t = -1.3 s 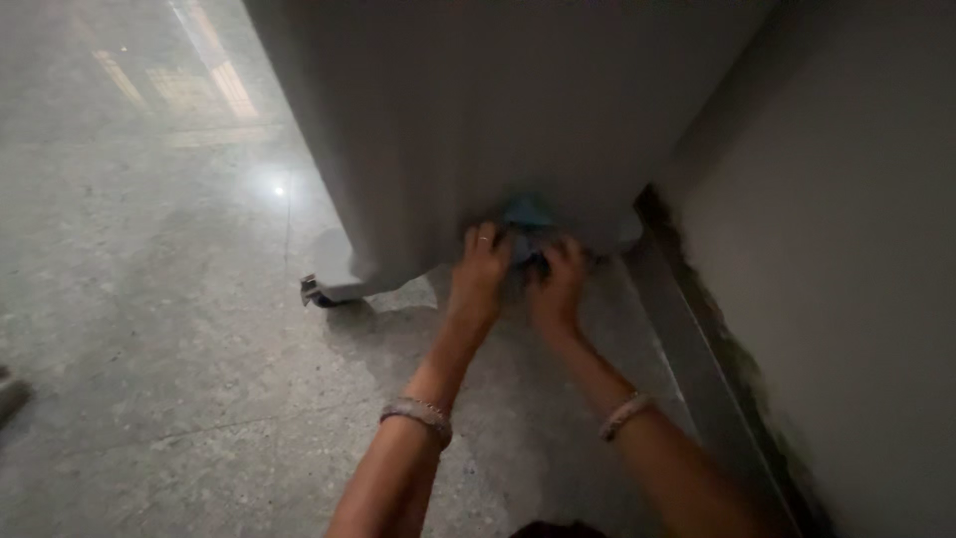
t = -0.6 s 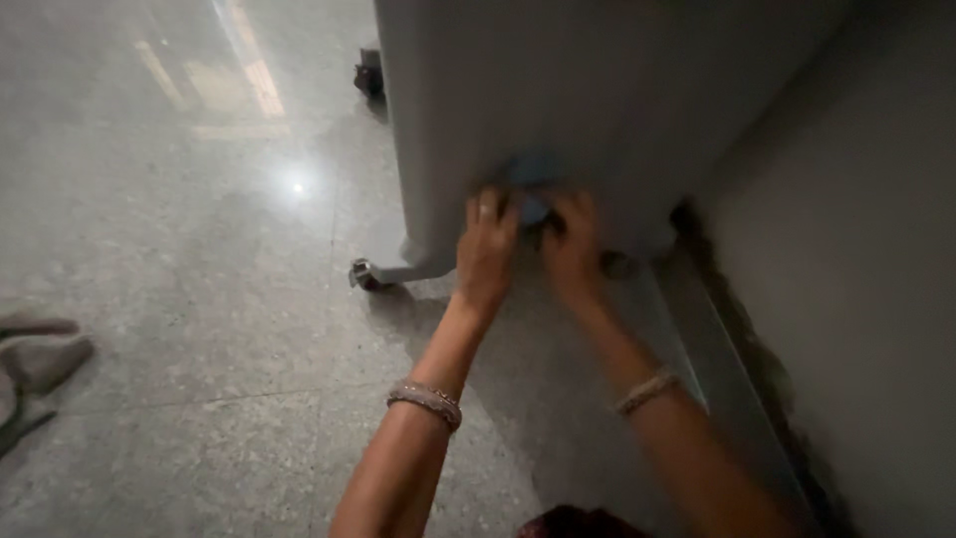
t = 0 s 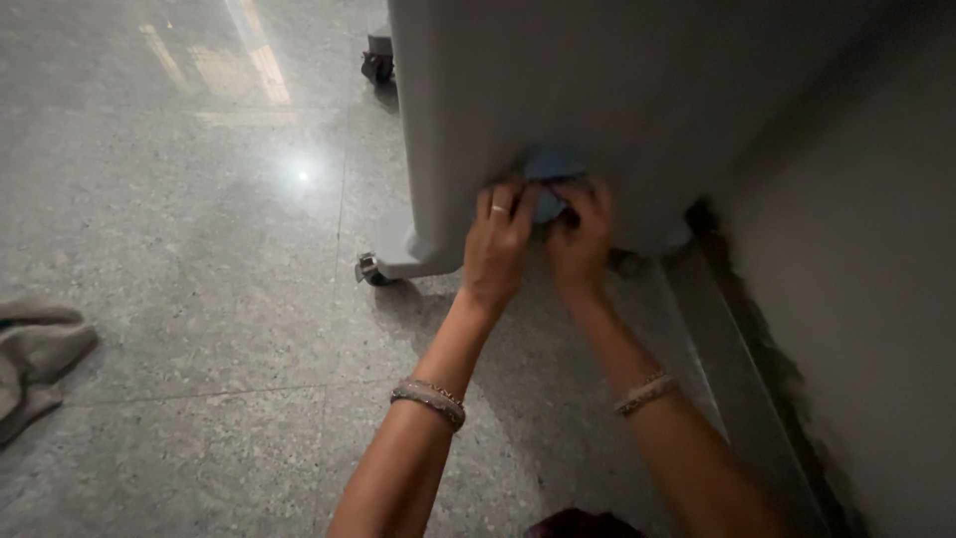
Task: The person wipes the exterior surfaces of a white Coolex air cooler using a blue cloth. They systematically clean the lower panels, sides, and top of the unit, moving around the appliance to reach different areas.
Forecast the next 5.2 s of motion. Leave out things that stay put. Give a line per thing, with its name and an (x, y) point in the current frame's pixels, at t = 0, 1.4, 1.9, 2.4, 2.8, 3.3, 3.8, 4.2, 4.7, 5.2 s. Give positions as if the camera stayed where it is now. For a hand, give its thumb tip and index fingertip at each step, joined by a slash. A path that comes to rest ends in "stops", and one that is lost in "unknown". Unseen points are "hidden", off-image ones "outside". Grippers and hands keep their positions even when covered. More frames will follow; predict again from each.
blue cloth: (548, 179) (431, 190) (380, 30) outside (397, 68) (372, 130) (354, 145) (369, 131) (385, 140) (378, 162)
left hand: (513, 223)/(526, 191) (393, 217)/(394, 165) (343, 78)/outside (348, 7)/outside (361, 97)/(358, 14) (344, 147)/(343, 88) (352, 149)/(345, 107) (349, 133)/(349, 98) (356, 145)/(366, 123) (353, 166)/(362, 143)
right hand: (564, 228)/(558, 202) (459, 234)/(427, 187) (376, 105)/(376, 27) (375, 22)/outside (371, 96)/(389, 51) (347, 162)/(362, 123) (342, 170)/(343, 134) (337, 159)/(368, 134) (344, 139)/(371, 142) (344, 171)/(373, 166)

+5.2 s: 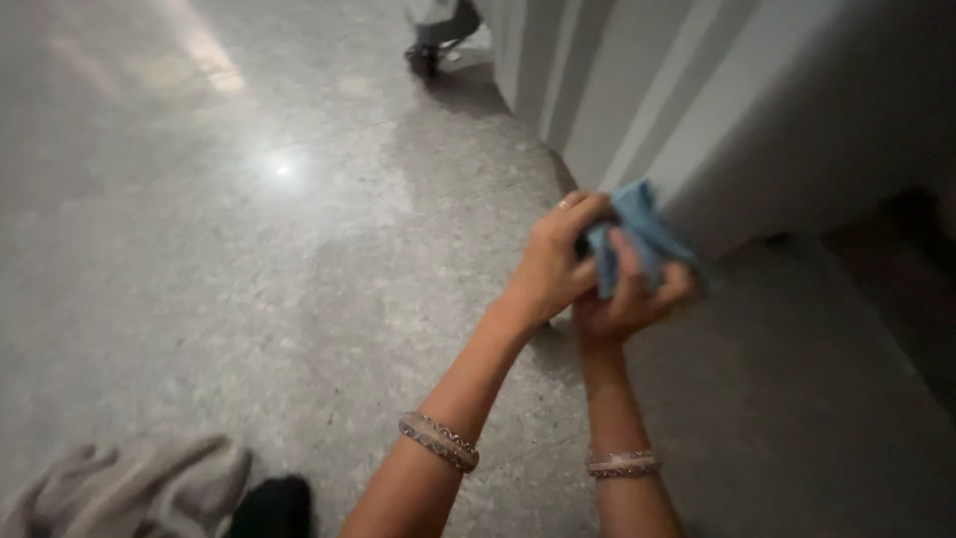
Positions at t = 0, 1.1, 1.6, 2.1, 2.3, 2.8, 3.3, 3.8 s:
blue cloth: (638, 236) (563, 219) (569, 240) outside outside outside outside outside
left hand: (606, 247)/(609, 215) (555, 211)/(565, 196) (559, 211)/(582, 201) outside outside outside outside outside
right hand: (586, 252)/(621, 237) (555, 250)/(560, 203) (560, 257)/(580, 251) outside outside outside outside outside

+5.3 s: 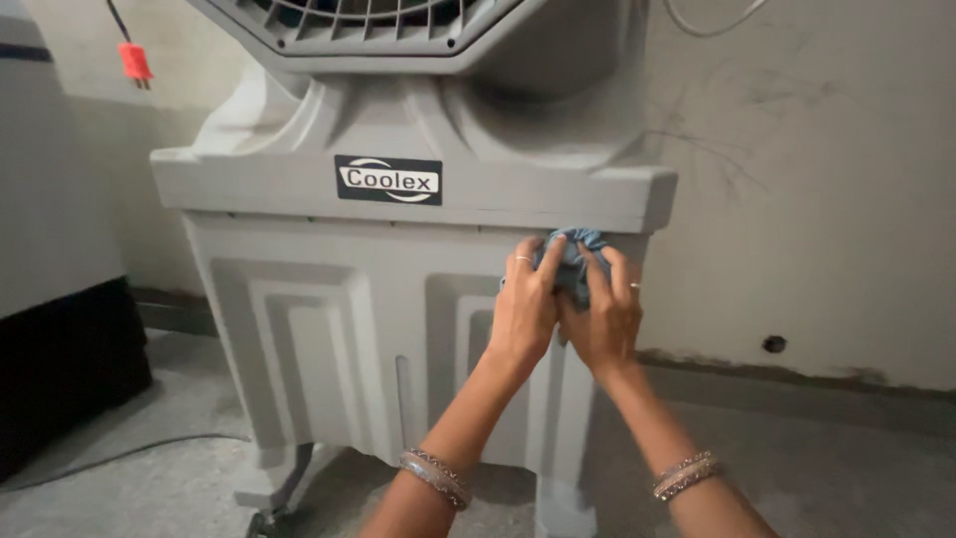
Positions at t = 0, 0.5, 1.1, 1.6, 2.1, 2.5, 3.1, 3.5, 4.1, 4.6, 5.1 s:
blue cloth: (575, 263) (559, 272) (557, 274) (538, 271) (553, 268) (556, 274) (558, 270) (543, 283) (482, 271) (464, 263) (468, 262)
left hand: (548, 291)/(558, 238) (525, 297)/(542, 244) (513, 273)/(521, 244) (491, 288)/(494, 252) (513, 293)/(521, 247) (515, 287)/(522, 245) (526, 287)/(533, 240) (493, 280)/(493, 239) (462, 281)/(458, 242) (447, 283)/(439, 244) (447, 275)/(442, 237)
right hand: (560, 289)/(583, 249) (555, 285)/(577, 252) (559, 287)/(581, 259) (543, 275)/(570, 248) (552, 280)/(576, 249) (563, 280)/(592, 251) (566, 296)/(579, 252) (575, 293)/(600, 250) (504, 298)/(503, 251) (484, 291)/(483, 243) (485, 287)/(487, 240)

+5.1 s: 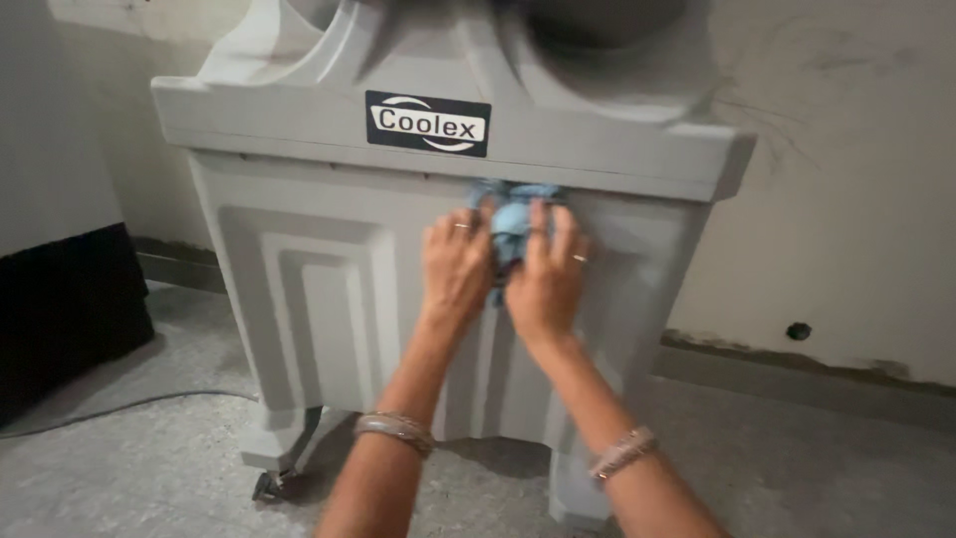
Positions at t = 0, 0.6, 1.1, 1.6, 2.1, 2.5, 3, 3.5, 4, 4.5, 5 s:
blue cloth: (512, 227) (479, 230) (546, 292) (569, 315) (593, 298) (579, 330) (584, 317) (557, 324) (542, 349) (510, 303) (490, 323)
left hand: (488, 240)/(486, 196) (464, 252)/(447, 203) (532, 318)/(523, 262) (550, 342)/(548, 301) (575, 352)/(565, 285) (552, 349)/(559, 309) (555, 339)/(566, 298) (534, 350)/(544, 305) (522, 356)/(534, 323) (487, 331)/(496, 277) (465, 332)/(480, 294)
right hand: (528, 256)/(538, 203) (505, 266)/(502, 211) (579, 319)/(563, 276) (601, 337)/(586, 300) (608, 327)/(613, 293) (607, 364)/(594, 325) (602, 347)/(605, 310) (580, 348)/(571, 313) (559, 371)/(554, 332) (539, 329)/(523, 288) (516, 341)/(496, 299)

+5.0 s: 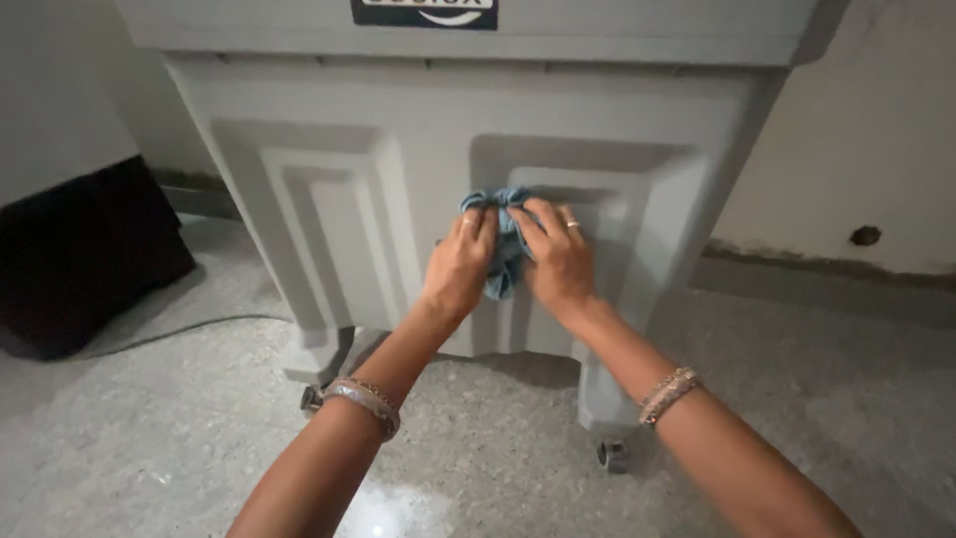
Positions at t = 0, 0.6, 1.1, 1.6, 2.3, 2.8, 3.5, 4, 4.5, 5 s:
blue cloth: (503, 235) (493, 217) (494, 240) (498, 235) (505, 250) (502, 262) (496, 316) (495, 313) (496, 311) (513, 306)
left hand: (477, 246)/(492, 203) (463, 237)/(472, 190) (469, 267)/(478, 213) (473, 253)/(484, 213) (483, 272)/(496, 228) (480, 279)/(492, 240) (474, 329)/(489, 297) (475, 322)/(488, 292) (482, 312)/(491, 281) (490, 308)/(502, 287)
right hand: (533, 253)/(509, 206) (522, 237)/(499, 193) (524, 256)/(503, 213) (530, 254)/(507, 214) (534, 258)/(517, 228) (516, 284)/(513, 250) (517, 322)/(502, 294) (516, 317)/(500, 288) (517, 311)/(500, 288) (528, 320)/(524, 285)

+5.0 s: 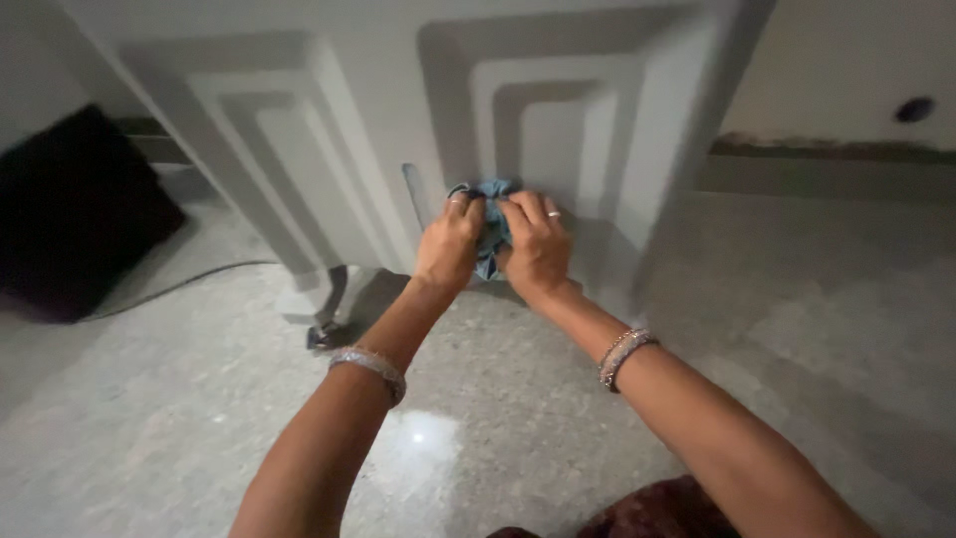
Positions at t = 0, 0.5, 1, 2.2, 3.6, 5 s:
blue cloth: (491, 223) (489, 226) (471, 209) (480, 224) (489, 290) (524, 132)
left hand: (468, 227)/(480, 202) (467, 243)/(478, 211) (458, 217)/(463, 182) (464, 235)/(473, 206) (478, 284)/(487, 264) (495, 157)/(502, 97)
right hand: (508, 237)/(498, 199) (503, 239)/(494, 206) (486, 226)/(470, 190) (495, 237)/(475, 204) (502, 290)/(496, 267) (557, 176)/(537, 111)

